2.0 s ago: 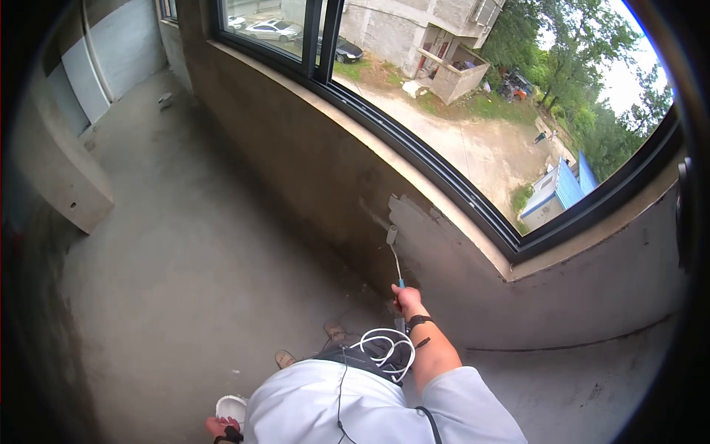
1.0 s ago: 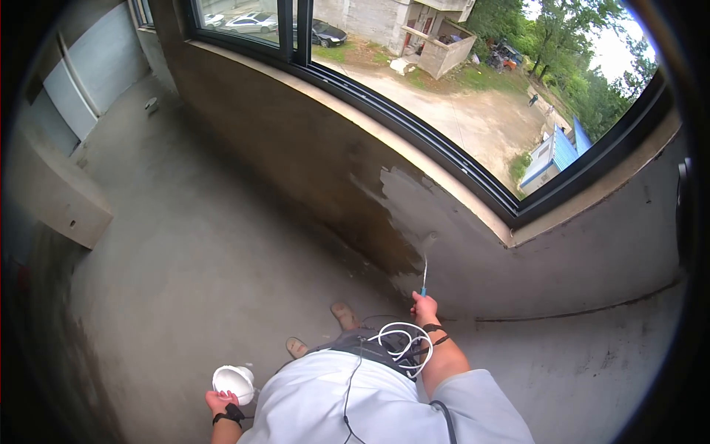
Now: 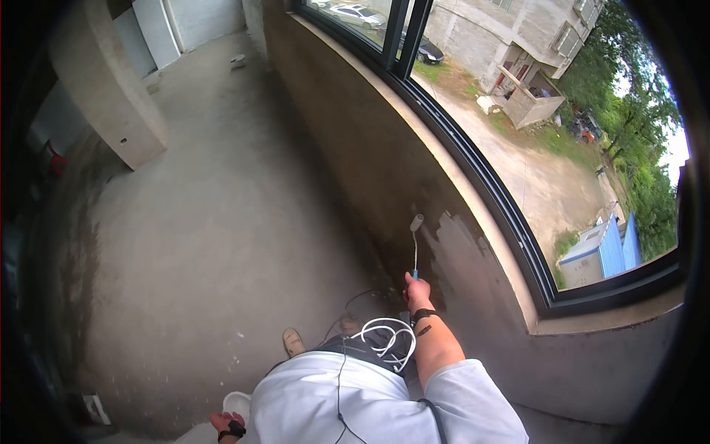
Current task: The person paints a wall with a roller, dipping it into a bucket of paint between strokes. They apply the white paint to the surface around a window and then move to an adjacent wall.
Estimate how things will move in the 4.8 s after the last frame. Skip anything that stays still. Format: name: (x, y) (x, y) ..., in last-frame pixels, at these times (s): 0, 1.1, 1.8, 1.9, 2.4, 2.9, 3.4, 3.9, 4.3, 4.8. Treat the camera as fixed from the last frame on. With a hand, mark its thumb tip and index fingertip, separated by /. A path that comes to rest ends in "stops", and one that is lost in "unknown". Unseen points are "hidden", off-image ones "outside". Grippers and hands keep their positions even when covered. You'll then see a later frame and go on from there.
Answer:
small paint roller with blue handle: (416, 249) (456, 333) (433, 277) (428, 269) (421, 245) (427, 260) (440, 289) (450, 307) (454, 307) (439, 278)
small white paint bucket: (237, 407) (223, 341) (227, 381) (231, 389) (262, 413) (267, 412) (243, 370) (240, 345) (242, 351) (248, 385)
left hand: (216, 411)/(222, 413) (207, 342)/(208, 344) (212, 382)/(216, 383) (216, 391)/(220, 392) (244, 419)/(249, 419) (246, 415)/(250, 415) (225, 373)/(229, 373) (219, 338)/(224, 338) (224, 349)/(227, 349) (229, 386)/(232, 387)
right hand: (409, 273)/(411, 281) (435, 351)/(434, 360) (420, 303)/(424, 313) (418, 296)/(421, 305) (418, 270)/(424, 278) (423, 286)/(426, 293) (436, 315)/(440, 322) (447, 332)/(453, 337) (447, 337)/(451, 341) (433, 306)/(435, 312)

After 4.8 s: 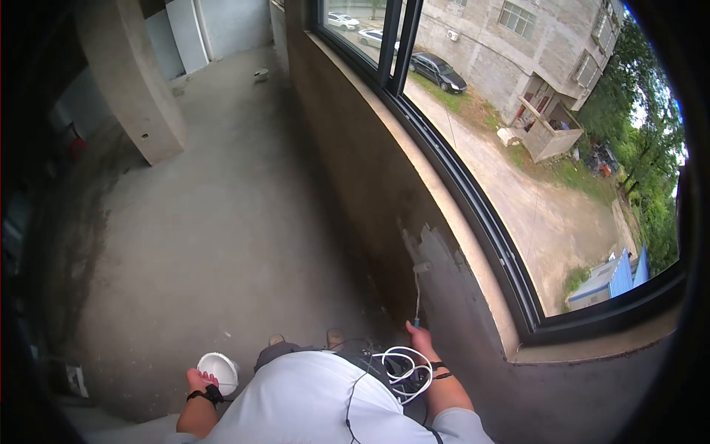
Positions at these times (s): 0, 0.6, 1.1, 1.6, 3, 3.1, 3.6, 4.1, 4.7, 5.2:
small paint roller with blue handle: (418, 294) (410, 277) (420, 325) (436, 371) (413, 280) (418, 295) (436, 362) (420, 320) (402, 270) (422, 327)
small white paint bucket: (217, 373) (226, 401) (202, 369) (202, 364) (209, 398) (205, 393) (194, 364) (204, 377) (213, 406) (203, 385)
left hand: (199, 369)/(202, 372) (202, 397)/(205, 401) (187, 369)/(189, 371) (186, 356)/(189, 357) (194, 394)/(194, 400) (189, 391)/(190, 395) (180, 363)/(182, 366) (186, 375)/(188, 378) (192, 404)/(196, 407) (187, 384)/(190, 387)
right hand: (409, 322)/(411, 329) (402, 304)/(404, 314) (406, 346)/(405, 356) (409, 386)/(408, 396) (400, 305)/(402, 318) (403, 321)/(405, 333) (415, 378)/(412, 390) (405, 342)/(405, 354) (393, 295)/(395, 306) (408, 349)/(408, 360)

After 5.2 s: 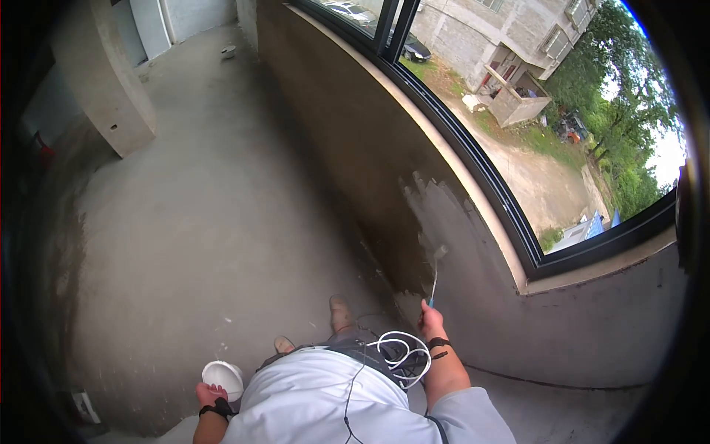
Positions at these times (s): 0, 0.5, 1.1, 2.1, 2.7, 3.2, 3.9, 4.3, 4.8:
small paint roller with blue handle: (435, 276) (456, 320) (425, 272) (412, 243) (426, 278) (430, 292) (412, 264) (410, 258) (431, 292)
small white paint bucket: (223, 380) (218, 357) (229, 371) (240, 391) (225, 390) (227, 390) (249, 401) (251, 390) (217, 344)
left hand: (206, 383)/(210, 385) (203, 359)/(205, 360) (213, 374)/(216, 376) (222, 398)/(226, 400) (209, 392)/(212, 394) (213, 393)/(217, 394) (230, 402)/(234, 404) (230, 396)/(234, 397) (202, 343)/(200, 344)
right hand: (425, 300)/(427, 310) (437, 341)/(438, 350) (421, 297)/(426, 304) (418, 268)/(425, 270) (419, 302)/(421, 310) (419, 309)/(420, 315) (408, 282)/(407, 285) (407, 275)/(408, 278) (418, 311)/(417, 317)

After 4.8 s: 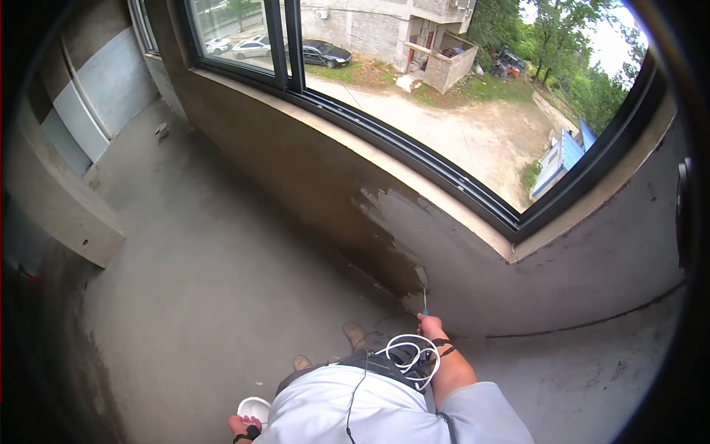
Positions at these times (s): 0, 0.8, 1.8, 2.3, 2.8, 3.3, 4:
small paint roller with blue handle: (425, 293) (447, 387) (461, 311) (461, 305) (443, 293) (428, 288) (437, 292)
small white paint bucket: (254, 412) (229, 366) (235, 381) (238, 371) (234, 366) (232, 377) (235, 333)
left hand: (240, 416)/(239, 417) (211, 362)/(213, 364) (218, 380)/(220, 381) (220, 369)/(222, 371) (213, 366)/(215, 368) (209, 377)/(212, 380) (215, 324)/(215, 328)
right hand: (420, 314)/(422, 321) (427, 399)/(424, 403) (449, 335)/(447, 341) (454, 330)/(452, 337) (442, 313)/(442, 319) (427, 302)/(428, 305) (439, 312)/(439, 316)

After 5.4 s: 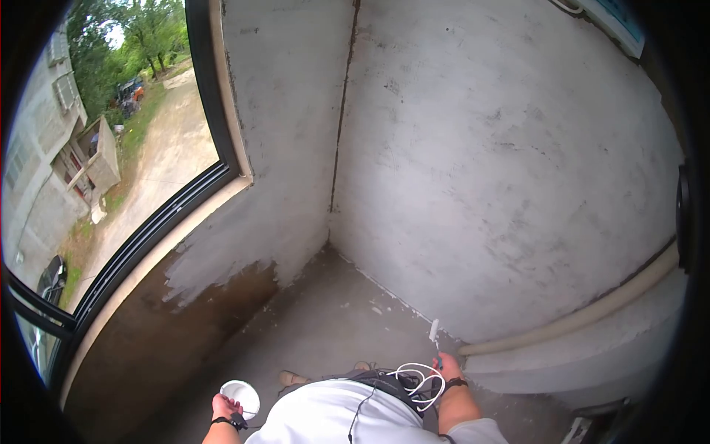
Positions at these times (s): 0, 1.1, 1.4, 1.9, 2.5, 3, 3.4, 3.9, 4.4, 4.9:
small paint roller with blue handle: (437, 342) (453, 374) (457, 363) (456, 362) (446, 417) (493, 336) (495, 270) (462, 250) (514, 284) (516, 343)
small white paint bucket: (240, 400) (263, 392) (258, 380) (257, 362) (271, 331) (260, 354) (248, 378) (251, 402) (247, 388) (259, 354)
left hand: (227, 397)/(230, 398) (247, 392)/(249, 394) (243, 377)/(245, 379) (245, 355)/(246, 357) (261, 329)/(261, 330) (247, 347)/(249, 349) (235, 369)/(238, 371) (235, 406)/(235, 404) (229, 391)/(227, 387) (246, 337)/(251, 340)
right hand: (442, 354)/(441, 356) (452, 381)/(449, 384) (453, 374)/(450, 377) (450, 383)/(448, 386) (429, 429)/(430, 429) (482, 360)/(480, 365) (491, 300)/(491, 307) (463, 273)/(466, 281) (508, 309)/(507, 315) (507, 359)/(502, 365)

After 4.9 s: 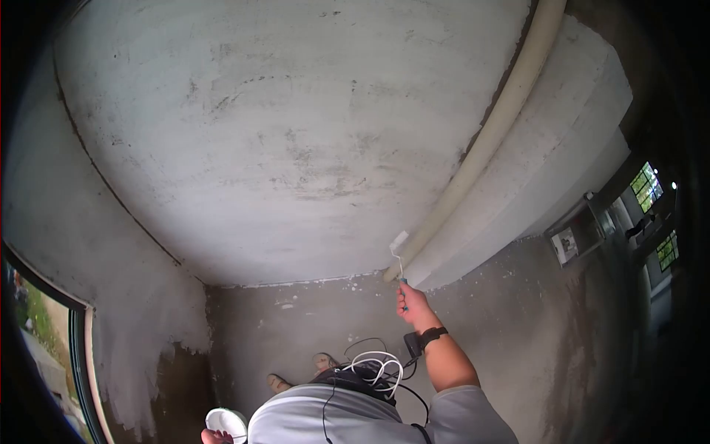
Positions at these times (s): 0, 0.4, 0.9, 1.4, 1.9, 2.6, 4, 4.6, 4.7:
small paint roller with blue handle: (399, 262) (382, 271) (346, 280) (329, 289) (364, 296) (308, 306) (118, 409) (114, 417) (120, 421)
small white paint bucket: (226, 425) (227, 403) (229, 367) (271, 321) (301, 313) (256, 338) outside (362, 441) (362, 438)
left hand: (205, 421)/(210, 420) (211, 403)/(211, 405) (213, 363)/(215, 366) (247, 312)/(253, 319) (286, 291)/(293, 299) (246, 332)/(253, 337) outside outside outside/(380, 443)
right hand: (403, 283)/(402, 291) (406, 298)/(408, 304) (378, 297)/(384, 295) (378, 307)/(380, 300) (408, 316)/(411, 307) (350, 314)/(354, 306) (120, 399)/(123, 403) (113, 410)/(114, 411) (118, 412)/(119, 414)

